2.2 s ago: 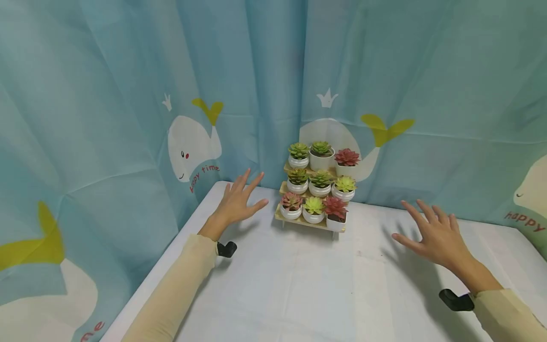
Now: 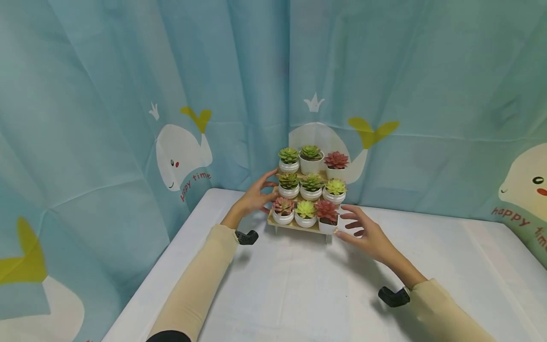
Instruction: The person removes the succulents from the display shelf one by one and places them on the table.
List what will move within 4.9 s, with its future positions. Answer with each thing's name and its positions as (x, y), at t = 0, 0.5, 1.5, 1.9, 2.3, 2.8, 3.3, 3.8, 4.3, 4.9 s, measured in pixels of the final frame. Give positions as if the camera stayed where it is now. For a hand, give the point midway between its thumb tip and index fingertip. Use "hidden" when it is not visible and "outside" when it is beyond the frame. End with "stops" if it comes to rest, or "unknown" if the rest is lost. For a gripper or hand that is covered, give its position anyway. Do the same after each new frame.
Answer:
red succulent in square white pot: (327, 217) (327, 217) (329, 217) (328, 217) (329, 217) (340, 212) (356, 207) (367, 204) stops
right hand: (338, 220) (333, 219) (332, 220) (331, 220) (332, 220) (343, 216) (361, 210) (372, 207) stops

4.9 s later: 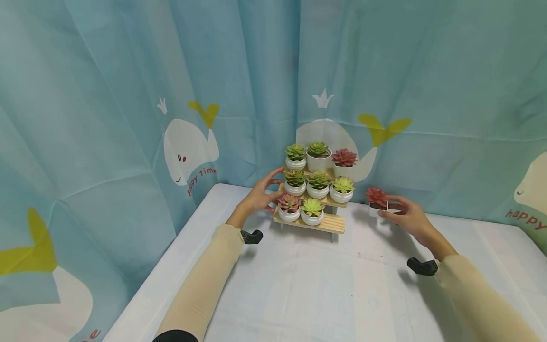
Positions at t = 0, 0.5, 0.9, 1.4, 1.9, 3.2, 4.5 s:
right hand: (382, 205) (379, 208) (378, 209) (380, 210) (380, 210) (396, 208) (385, 209)

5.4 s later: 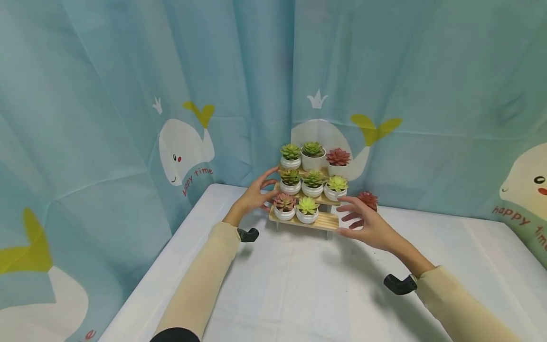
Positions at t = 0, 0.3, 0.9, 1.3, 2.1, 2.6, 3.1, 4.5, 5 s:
lime green succulent in round white pot: (307, 210) (307, 210) (307, 210) (307, 210) (308, 209) (307, 209) (307, 210) (326, 214) (357, 218)
right hand: (337, 214) (329, 216) (316, 214) (314, 212) (309, 212) (309, 212) (310, 212) (329, 214) (359, 221)

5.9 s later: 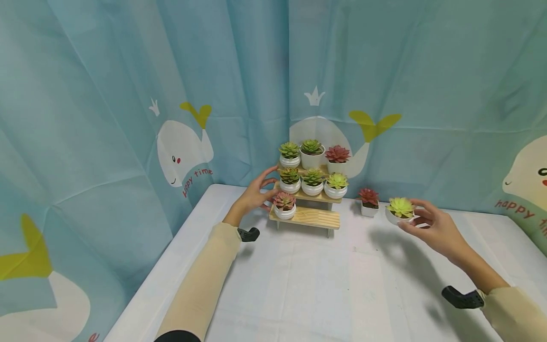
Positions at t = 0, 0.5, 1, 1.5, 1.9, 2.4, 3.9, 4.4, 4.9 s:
right hand: (404, 213) (406, 208) (405, 206) (404, 210) (406, 211) (406, 211) (411, 212) (420, 206) (419, 197)

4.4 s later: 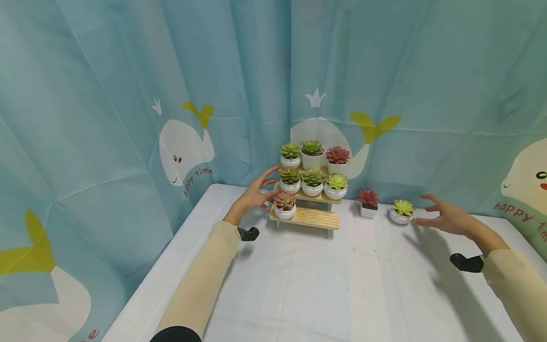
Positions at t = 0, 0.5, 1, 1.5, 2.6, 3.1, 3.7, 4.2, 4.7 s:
right hand: (419, 207) (418, 199) (405, 195) (386, 190) (332, 200) (306, 206) (289, 207) stops

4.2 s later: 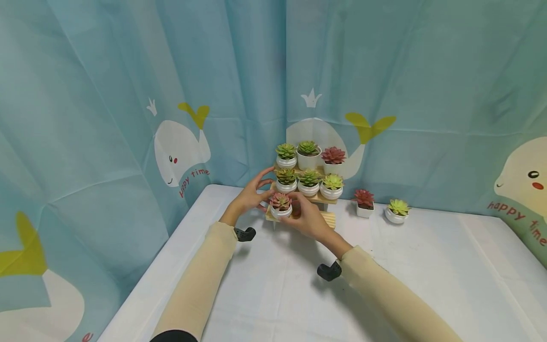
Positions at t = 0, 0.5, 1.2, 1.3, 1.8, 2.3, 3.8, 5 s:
pink-green succulent in round white pot: (281, 206) (281, 206) (280, 206) (280, 206) (281, 205) (282, 203) (334, 216) (422, 204)
right hand: (282, 208) (282, 209) (283, 209) (283, 209) (283, 207) (283, 204) (336, 218) (425, 208)

